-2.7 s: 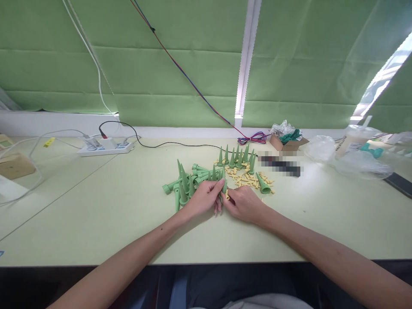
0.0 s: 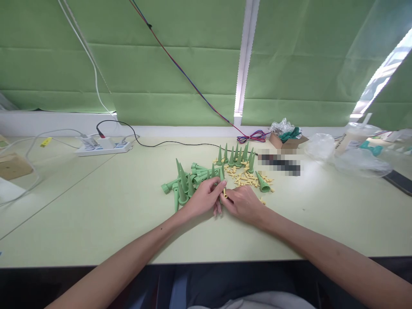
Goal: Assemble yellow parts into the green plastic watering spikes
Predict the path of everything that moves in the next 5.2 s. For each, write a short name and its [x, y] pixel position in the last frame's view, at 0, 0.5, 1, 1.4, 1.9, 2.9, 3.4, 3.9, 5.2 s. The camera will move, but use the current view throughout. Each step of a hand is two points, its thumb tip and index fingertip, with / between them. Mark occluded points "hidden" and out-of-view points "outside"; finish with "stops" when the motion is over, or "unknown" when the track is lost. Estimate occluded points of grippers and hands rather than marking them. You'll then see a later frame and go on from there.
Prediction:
green plastic watering spike: [222, 185] [222, 185] [223, 185] [223, 185] [223, 185] [226, 193] [223, 200] stops
yellow plastic valve: [225, 192] [224, 193] [226, 194] [227, 195] [227, 195] [230, 198] [228, 205] [233, 202] [233, 202]
left hand: [231, 183]/[222, 193] [229, 179]/[223, 194] [230, 181]/[223, 194] [230, 182]/[223, 195] [230, 182]/[223, 195] [230, 189]/[224, 196] [226, 191]/[223, 197] [237, 213]/[228, 196] [233, 192]/[228, 195]
right hand: [223, 194]/[230, 204] [221, 194]/[228, 203] [223, 194]/[230, 205] [224, 195]/[231, 206] [224, 196]/[231, 208] [231, 185]/[244, 196] [234, 172]/[246, 184] [242, 169]/[240, 173] [242, 177]/[235, 174]

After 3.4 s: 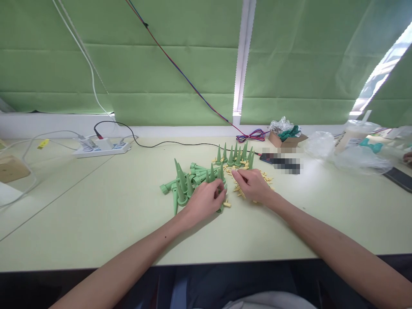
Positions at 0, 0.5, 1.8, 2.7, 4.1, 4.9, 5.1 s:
left hand: [225, 191]/[223, 196] [237, 213]/[228, 196] [232, 192]/[227, 195] [233, 193]/[228, 196] [223, 189]/[224, 192] [222, 190]/[222, 192] [224, 191]/[225, 187]
right hand: [233, 172]/[246, 183] [241, 168]/[240, 172] [241, 176]/[234, 174] [240, 174]/[235, 175] [230, 180]/[225, 179] [225, 188]/[222, 183] [224, 189]/[223, 180]

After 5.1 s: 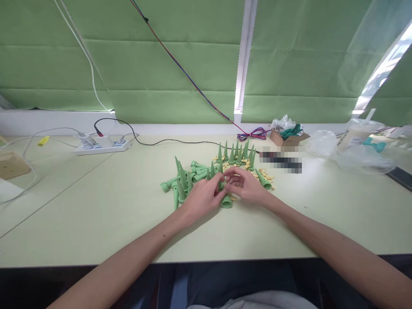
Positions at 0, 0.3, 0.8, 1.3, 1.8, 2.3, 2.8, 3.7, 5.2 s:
green plastic watering spike: [227, 200] [227, 200] [227, 200] [227, 200] [227, 200] [227, 200] [227, 200] [229, 197] [218, 179]
yellow plastic valve: [234, 198] [234, 198] [234, 198] [234, 198] [234, 198] [234, 198] [234, 198] [236, 201] [226, 178]
small yellow plastic screw: [225, 179] [225, 179] [224, 180] [225, 180] [233, 169] [231, 172] stops
left hand: [224, 189]/[225, 186] [224, 191]/[227, 186] [223, 190]/[224, 190] [225, 187]/[223, 188] [229, 191]/[225, 197] [230, 192]/[225, 197] [232, 195]/[224, 200] [238, 207]/[235, 201] [223, 184]/[228, 175]
right hand: [225, 187]/[223, 178] [226, 189]/[224, 177] [224, 189]/[222, 183] [225, 182]/[225, 184] [233, 169]/[233, 176] [231, 173]/[232, 180] [231, 177]/[233, 186] [232, 173]/[233, 181] [234, 174]/[234, 181]

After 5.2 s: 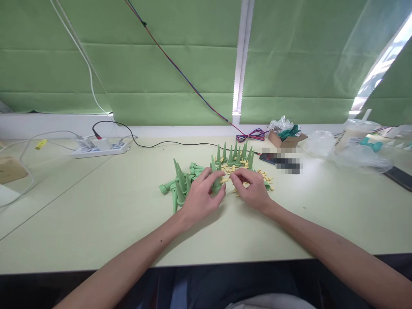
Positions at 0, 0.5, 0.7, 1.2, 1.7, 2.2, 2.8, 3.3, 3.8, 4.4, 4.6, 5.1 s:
right hand: [233, 176]/[232, 183] [231, 177]/[229, 183] [231, 177]/[229, 184] [229, 178]/[229, 185] [229, 177]/[234, 189] [229, 175]/[243, 189] [230, 175]/[238, 193] [229, 177]/[228, 181] [227, 179]/[232, 188] [228, 176]/[233, 187] [227, 180]/[227, 181] [228, 177]/[238, 189]

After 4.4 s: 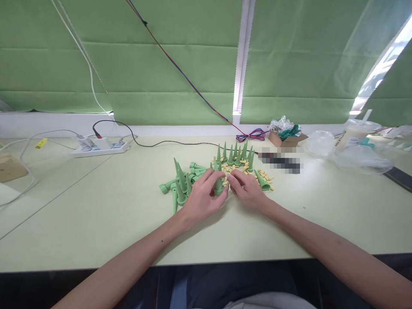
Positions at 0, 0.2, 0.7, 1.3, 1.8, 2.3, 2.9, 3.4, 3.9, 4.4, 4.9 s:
right hand: [228, 176]/[234, 187] [227, 180]/[227, 181] [228, 177]/[238, 188] [227, 179]/[230, 186] [227, 179]/[230, 185] [228, 179]/[235, 189] [227, 181]/[227, 184] [227, 179]/[235, 188] [228, 180]/[227, 185] [228, 179]/[236, 189] [227, 180]/[229, 187]

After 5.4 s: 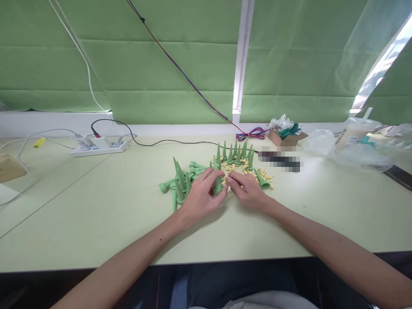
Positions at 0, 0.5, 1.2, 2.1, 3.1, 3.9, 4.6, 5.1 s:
left hand: [225, 185]/[227, 179] [226, 186]/[227, 180] [226, 187]/[228, 180] [226, 187]/[227, 180] [226, 186]/[228, 181] [226, 187]/[228, 180] [225, 187]/[227, 178] [226, 188]/[225, 169]

